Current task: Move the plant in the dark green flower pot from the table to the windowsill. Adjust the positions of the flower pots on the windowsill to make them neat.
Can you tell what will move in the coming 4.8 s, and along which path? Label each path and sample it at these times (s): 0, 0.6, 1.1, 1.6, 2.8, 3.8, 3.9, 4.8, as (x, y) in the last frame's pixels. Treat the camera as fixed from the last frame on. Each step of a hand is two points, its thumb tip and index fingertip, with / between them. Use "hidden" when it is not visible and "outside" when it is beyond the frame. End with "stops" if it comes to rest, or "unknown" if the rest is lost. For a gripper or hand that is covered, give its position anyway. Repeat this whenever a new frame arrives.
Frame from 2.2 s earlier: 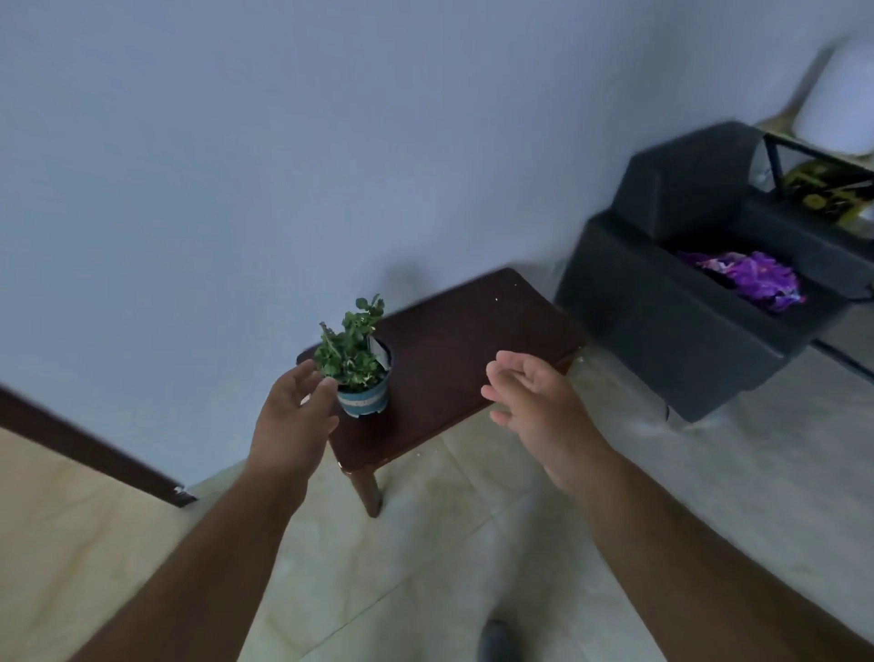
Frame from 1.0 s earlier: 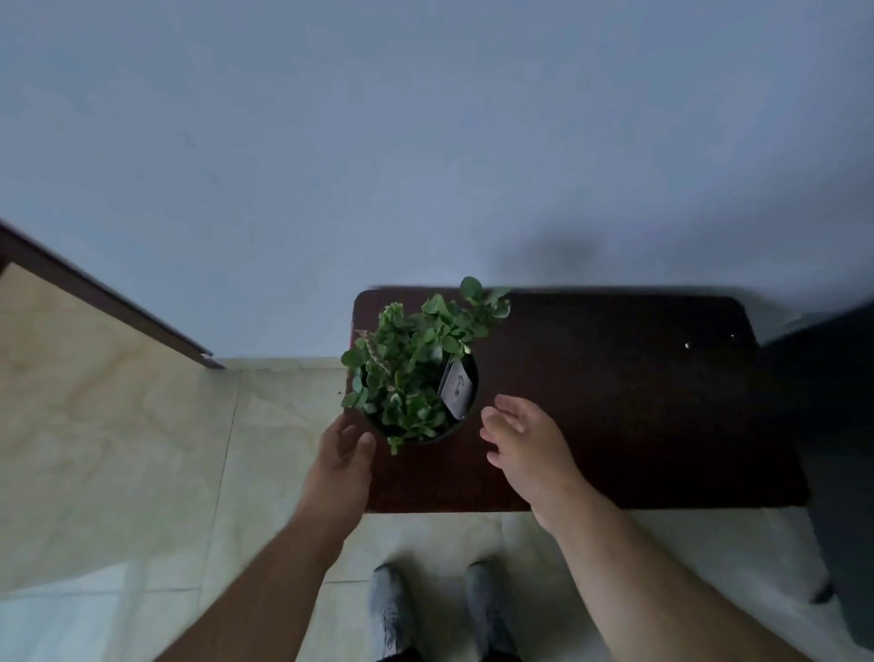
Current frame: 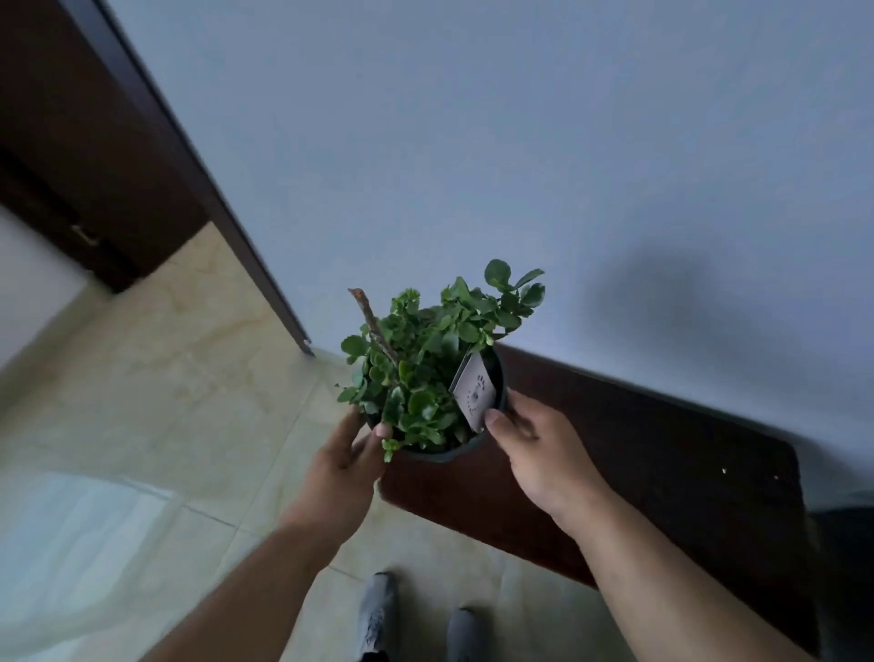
leafy plant in dark green pot: (429, 389) outside outside outside outside outside outside outside
left hand: (389, 423)/(377, 394) outside unknown
right hand: (489, 415)/(473, 394) outside outside outside outside outside outside outside

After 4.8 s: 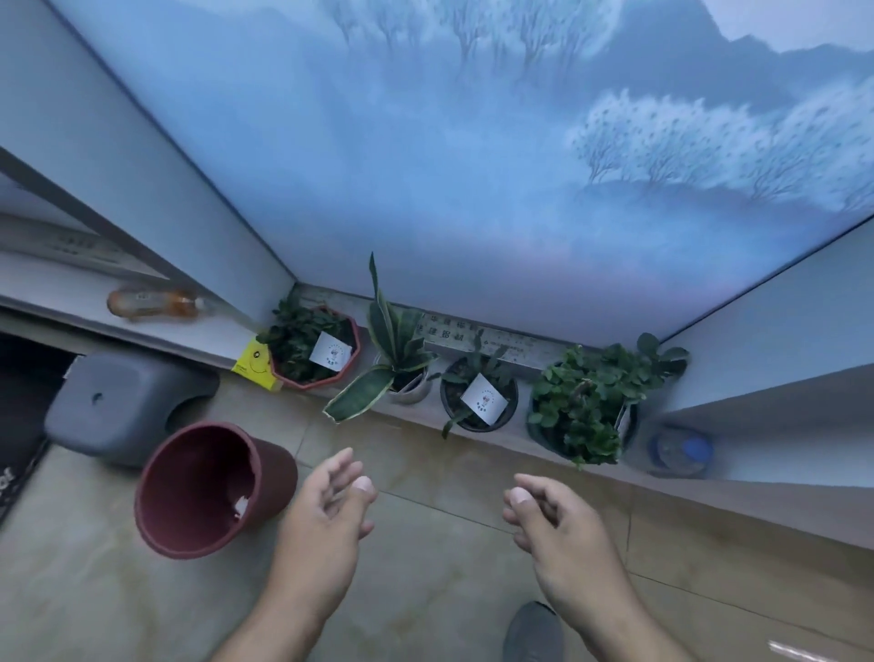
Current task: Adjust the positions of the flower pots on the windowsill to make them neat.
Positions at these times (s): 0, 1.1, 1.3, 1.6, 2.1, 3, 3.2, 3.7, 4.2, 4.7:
left hand: (369, 484)/(358, 448) (257, 409)/(250, 388) (266, 368)/(256, 349) (266, 363)/(260, 351) (273, 365)/(274, 354) (292, 371)/(284, 354) (279, 364)/(277, 344) (279, 362)/(271, 342) (313, 405)/(316, 398) (373, 418)/(368, 423)
right hand: (512, 496)/(508, 483) (302, 411)/(310, 401) (315, 361)/(321, 351) (335, 367)/(338, 367) (335, 385)/(333, 388) (343, 366)/(349, 365) (339, 368)/(349, 366) (338, 370)/(347, 376) (381, 381)/(380, 386) (410, 385)/(418, 375)

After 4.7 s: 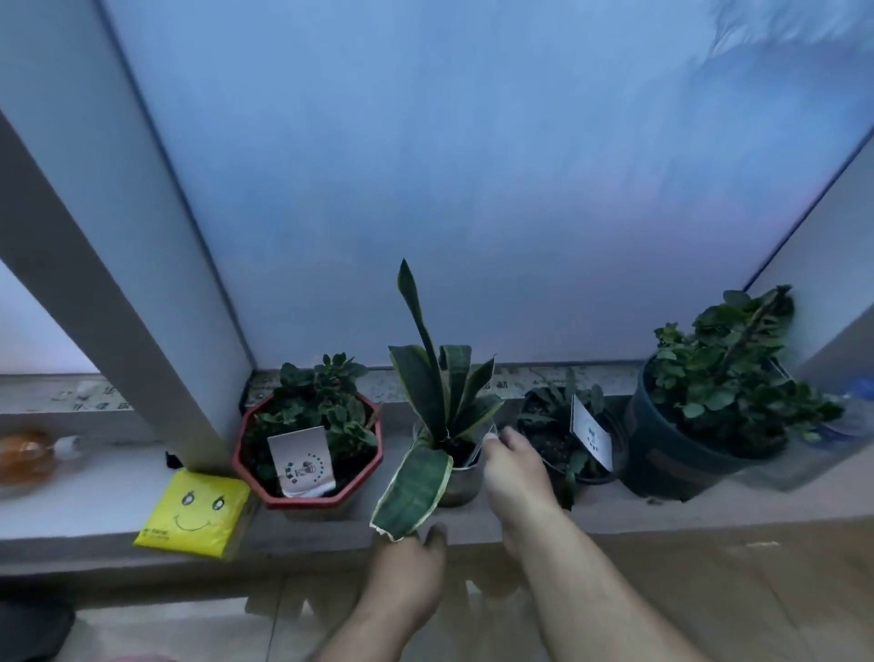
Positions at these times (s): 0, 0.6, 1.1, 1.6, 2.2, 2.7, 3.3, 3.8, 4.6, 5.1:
left hand: (440, 524)/(424, 546) (461, 479)/(457, 484) (448, 479)/(445, 464) (454, 480)/(434, 456) (569, 481)/(545, 454) (573, 478)/(543, 450) (563, 459)/(525, 441) (578, 448)/(590, 439) (576, 475)/(583, 481) (556, 458)/(563, 467)
right hand: (490, 439)/(486, 432) (490, 443)/(482, 441) (487, 459)/(476, 456) (491, 481)/(487, 492) (714, 537)/(692, 508) (674, 466)/(654, 463) (625, 454)/(611, 473) (628, 458)/(618, 463) (621, 457)/(612, 456) (616, 467)/(614, 470)

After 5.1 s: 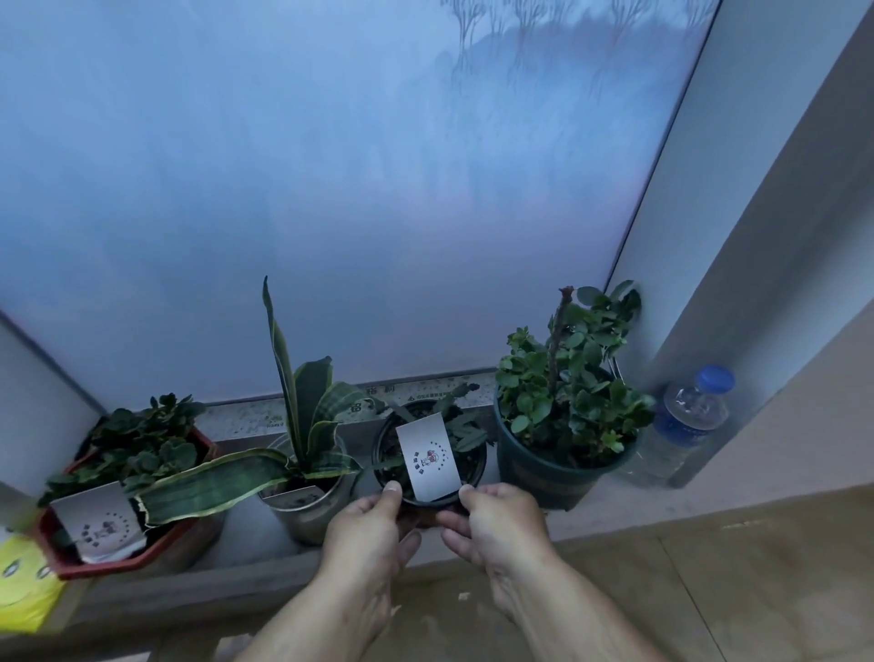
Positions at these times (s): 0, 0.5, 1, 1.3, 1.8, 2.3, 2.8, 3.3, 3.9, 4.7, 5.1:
leafy plant in dark green pot: (563, 412) (563, 412) (563, 412) (563, 412) (560, 414) (551, 420) (552, 422) (553, 421) (557, 422) (538, 427) (538, 427)
left hand: (398, 486)/(410, 494) (399, 496)/(402, 490) (403, 499)/(400, 495) (471, 517)/(464, 508) (548, 442)/(509, 420) (527, 445)/(505, 428) (544, 450)/(533, 439) (552, 454)/(530, 443) (533, 449)/(545, 442) (505, 467)/(497, 444) (294, 490)/(287, 466)
right hand: (463, 489)/(460, 493) (468, 487)/(464, 489) (470, 487)/(463, 489) (539, 497)/(537, 498) (632, 431)/(615, 445) (594, 466)/(598, 468) (620, 441)/(630, 450) (627, 438)/(624, 442) (615, 446)/(610, 451) (568, 401)/(565, 418) (330, 453)/(321, 455)

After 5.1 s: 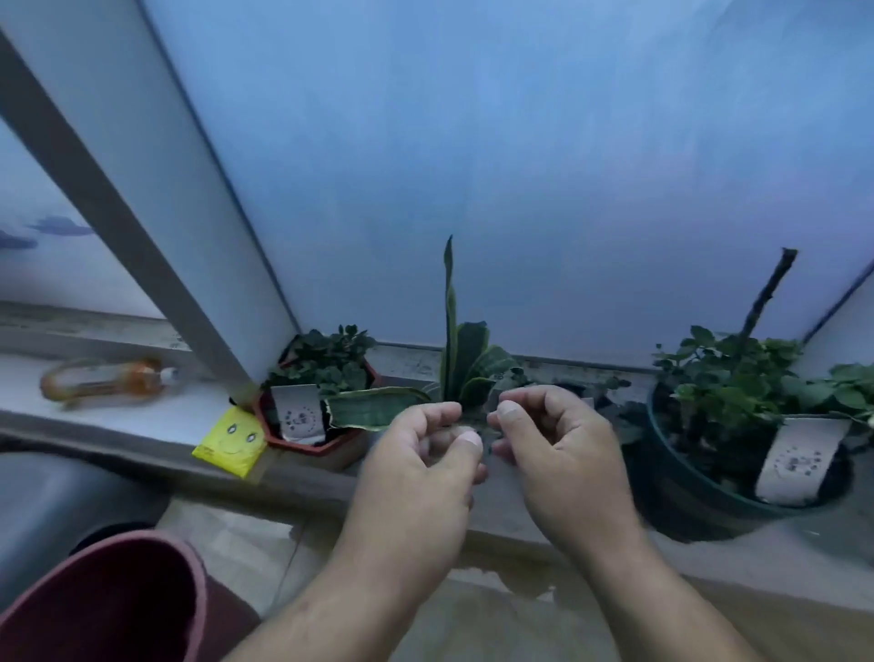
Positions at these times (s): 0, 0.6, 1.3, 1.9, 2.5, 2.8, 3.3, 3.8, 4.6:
snake plant in pale pot: (462, 389) (462, 389) (462, 389) (462, 389) (462, 389) (462, 389) (462, 389) (462, 389) (449, 428)
left hand: (470, 427)/(465, 405) (227, 422)/(222, 402) (224, 403)/(220, 376) (263, 435)/(290, 406) (260, 436)/(281, 416) (240, 426)/(258, 409) (257, 443)/(255, 425) (369, 450)/(382, 411) (415, 461)/(415, 421)
right hand: (501, 405)/(493, 404) (379, 445)/(374, 449) (312, 483)/(320, 444) (264, 468)/(266, 446) (279, 466)/(281, 438) (295, 474)/(292, 442) (296, 474)/(323, 422) (449, 490)/(455, 443) (449, 476)/(467, 423)

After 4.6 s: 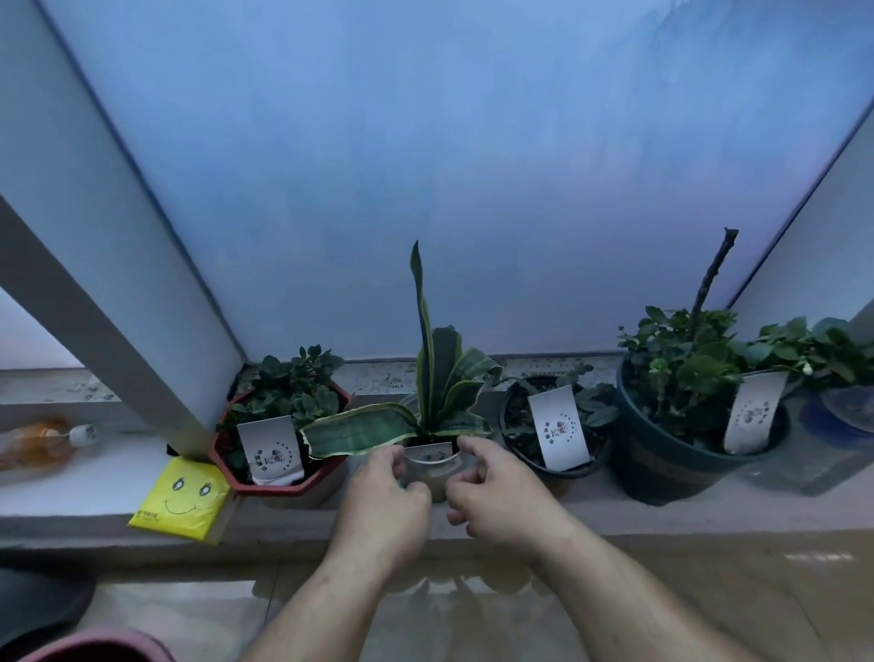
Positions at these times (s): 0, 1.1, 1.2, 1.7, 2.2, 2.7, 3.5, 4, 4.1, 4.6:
left hand: (413, 479)/(402, 437) (417, 495)/(413, 435) (416, 495)/(411, 435) (411, 496)/(416, 451) (412, 499)/(410, 447) (413, 499)/(407, 443) (418, 495)/(415, 439) (413, 491)/(402, 430) (413, 489)/(402, 428) (398, 500)/(415, 435)
right hand: (451, 488)/(455, 430) (448, 494)/(460, 433) (448, 493)/(459, 434) (446, 493)/(461, 431) (447, 498)/(452, 441) (452, 495)/(459, 441) (455, 490)/(466, 433) (444, 487)/(437, 459) (438, 490)/(437, 475) (450, 491)/(453, 432)

